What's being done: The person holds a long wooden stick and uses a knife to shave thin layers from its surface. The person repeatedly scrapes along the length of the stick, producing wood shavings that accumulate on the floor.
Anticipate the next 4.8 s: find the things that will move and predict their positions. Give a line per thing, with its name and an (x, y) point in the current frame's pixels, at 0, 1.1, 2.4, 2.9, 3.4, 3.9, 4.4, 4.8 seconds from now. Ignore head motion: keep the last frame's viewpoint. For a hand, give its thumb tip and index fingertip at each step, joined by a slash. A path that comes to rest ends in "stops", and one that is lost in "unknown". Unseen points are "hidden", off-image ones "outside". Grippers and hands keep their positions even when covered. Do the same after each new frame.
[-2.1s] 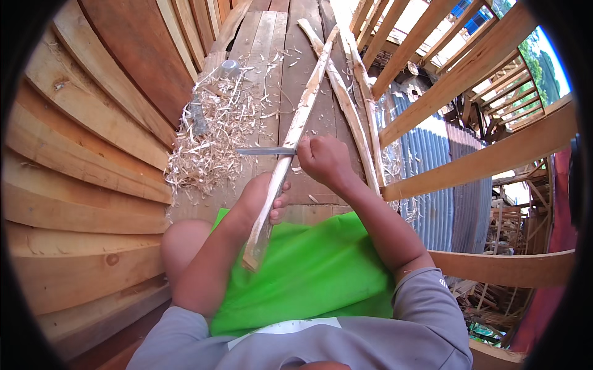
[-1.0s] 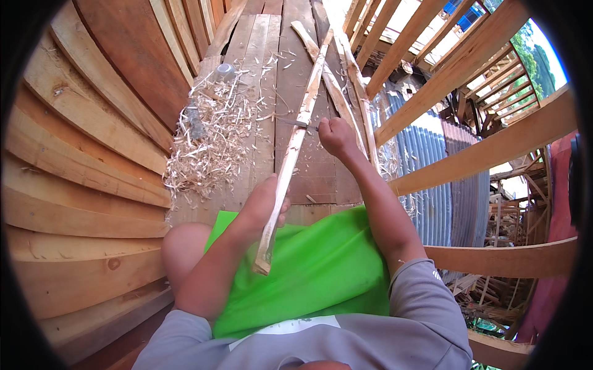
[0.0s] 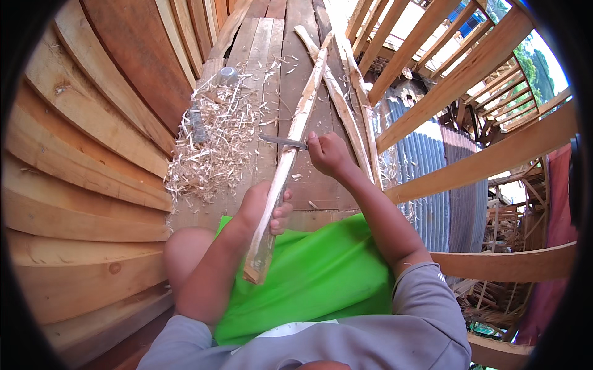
steel-bladed knife: (295, 143) (291, 145) (294, 145) (298, 133) (302, 128) (292, 142) (320, 101) (307, 125)
left hand: (280, 183)/(287, 197) (277, 185)/(285, 197) (279, 182)/(274, 199) (278, 181)/(274, 196) stops
right hand: (316, 131)/(320, 146) (307, 136)/(314, 150) (316, 139)/(325, 155) (318, 135)/(324, 150) (324, 123)/(331, 135) (311, 137)/(317, 154) (330, 114)/(335, 131) (317, 122)/(323, 136)

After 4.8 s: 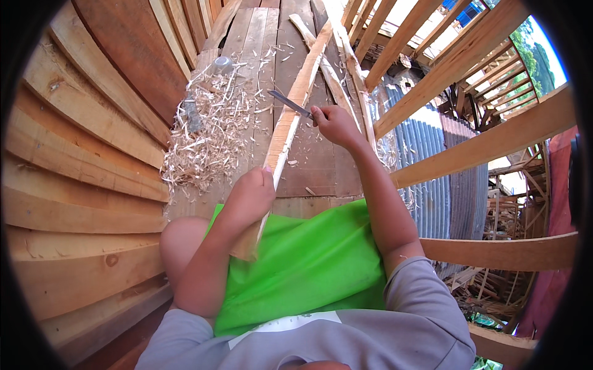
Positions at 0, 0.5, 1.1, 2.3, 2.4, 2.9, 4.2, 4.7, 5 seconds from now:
steel-bladed knife: (301, 111) (294, 109) (321, 90) (285, 140) (284, 140) (286, 135) (283, 124) (293, 122) (287, 119)
left hand: (267, 165)/(266, 181) (267, 168)/(263, 182) (269, 166)/(269, 180) (285, 191)/(269, 180) (283, 191)/(268, 180) (279, 193)/(270, 180) (277, 185)/(269, 179) (279, 188)/(271, 181) (273, 189)/(267, 181)
right hand: (311, 108)/(317, 122) (299, 116)/(319, 137) (323, 92)/(327, 116) (302, 131)/(315, 147) (302, 132)/(314, 146) (308, 124)/(318, 140) (302, 124)/(312, 140) (310, 118)/(318, 135) (308, 121)/(314, 139)

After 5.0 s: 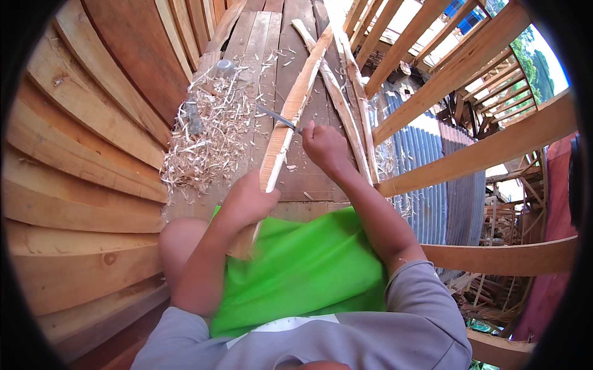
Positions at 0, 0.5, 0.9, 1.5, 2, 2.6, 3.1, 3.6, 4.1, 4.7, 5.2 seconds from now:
long pale wooden stick: (281, 140) (291, 138) (284, 139) (287, 139) (284, 140) (286, 141) (287, 140) (288, 140) (289, 138) (295, 140) (287, 141)
steel-bladed knife: (289, 124) (304, 123) (285, 141) (298, 126) (297, 111) (299, 122) (301, 118) (304, 135) (302, 134) (309, 119) (289, 142)
left hand: (274, 193)/(267, 185) (282, 196)/(272, 186) (280, 195)/(272, 185) (280, 198)/(273, 186) (279, 194)/(272, 186) (282, 193)/(273, 185) (277, 165)/(284, 182) (269, 159)/(284, 181) (270, 151)/(291, 170) (273, 157)/(292, 181) (270, 156)/(289, 178)
right hand: (309, 126)/(315, 144) (318, 121)/(322, 136) (316, 122)/(320, 138) (320, 120)/(323, 134) (306, 115)/(316, 131) (310, 124)/(316, 139) (308, 130)/(312, 139) (307, 142)/(310, 146) (310, 128)/(322, 151) (325, 118)/(326, 132) (315, 128)/(320, 143)

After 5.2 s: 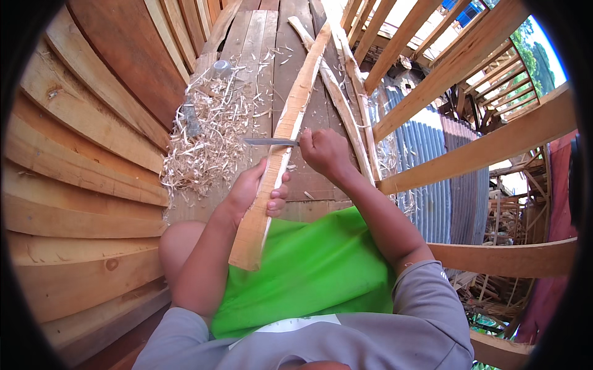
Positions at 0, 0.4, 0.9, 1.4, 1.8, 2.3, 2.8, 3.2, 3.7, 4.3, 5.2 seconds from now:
long pale wooden stick: (283, 142) (289, 144) (282, 143) (293, 140) (282, 141) (296, 144) (281, 143) (288, 145) (280, 142) (282, 142) (276, 140)
steel-bladed knife: (286, 142) (299, 133) (285, 130) (306, 123) (293, 125) (316, 125) (289, 124) (301, 120) (283, 136) (295, 122) (284, 132)
left hand: (267, 158)/(286, 180) (269, 157)/(288, 179) (264, 157)/(284, 174) (270, 160)/(290, 179) (266, 157)/(286, 177) (273, 160)/(292, 182) (265, 160)/(285, 182) (268, 162)/(289, 187) (261, 160)/(281, 183) (264, 155)/(284, 170) (259, 153)/(273, 176)
right hand: (313, 127)/(318, 142) (314, 124)/(321, 140) (306, 127)/(314, 143) (319, 118)/(322, 135) (314, 120)/(320, 138) (323, 117)/(324, 133) (311, 121)/(315, 140) (316, 118)/(321, 137) (303, 131)/(313, 147) (314, 121)/(317, 137) (296, 135)/(309, 152)

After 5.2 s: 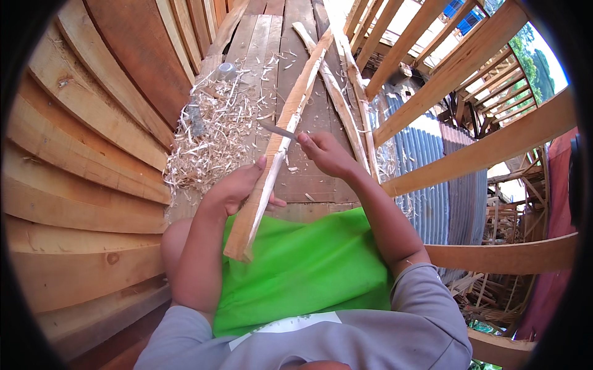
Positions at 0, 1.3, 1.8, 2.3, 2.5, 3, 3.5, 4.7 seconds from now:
long pale wooden stick: (280, 141) (288, 148) (281, 145) (298, 148) (287, 146) (286, 146) (289, 144) (290, 139)
steel-bladed knife: (288, 134) (300, 123) (284, 131) (309, 126) (298, 123) (312, 103) (313, 107) (310, 92)
left hand: (263, 153)/(276, 176) (271, 164)/(279, 188) (267, 161)/(274, 187) (279, 167)/(288, 190) (273, 166)/(282, 190) (276, 165)/(284, 188) (274, 163)/(280, 185) (273, 164)/(279, 184)
right hand: (299, 137)/(311, 154) (315, 122)/(321, 137) (303, 129)/(314, 145) (320, 118)/(325, 135) (315, 117)/(323, 130) (323, 104)/(338, 119) (318, 114)/(317, 122) (299, 111)/(317, 121)

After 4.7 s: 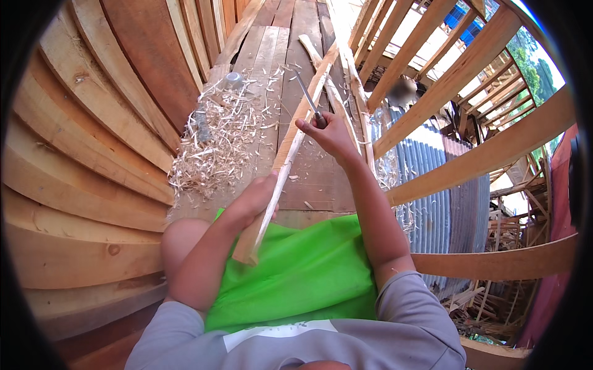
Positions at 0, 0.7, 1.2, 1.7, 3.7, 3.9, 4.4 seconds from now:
long pale wooden stick: (291, 147) (278, 146) (280, 148) (279, 145) (294, 152) stops
steel-bladed knife: (311, 103) (290, 156) (282, 153) (284, 147) (291, 148) stops
left hand: (273, 170)/(279, 190) (270, 158)/(272, 178) (273, 159)/(274, 175) (271, 157)/(274, 173) unknown
right hand: (301, 120)/(317, 131) (295, 147)/(303, 169) (299, 140)/(306, 159) (296, 140)/(303, 155) (278, 169)/(289, 178) stops

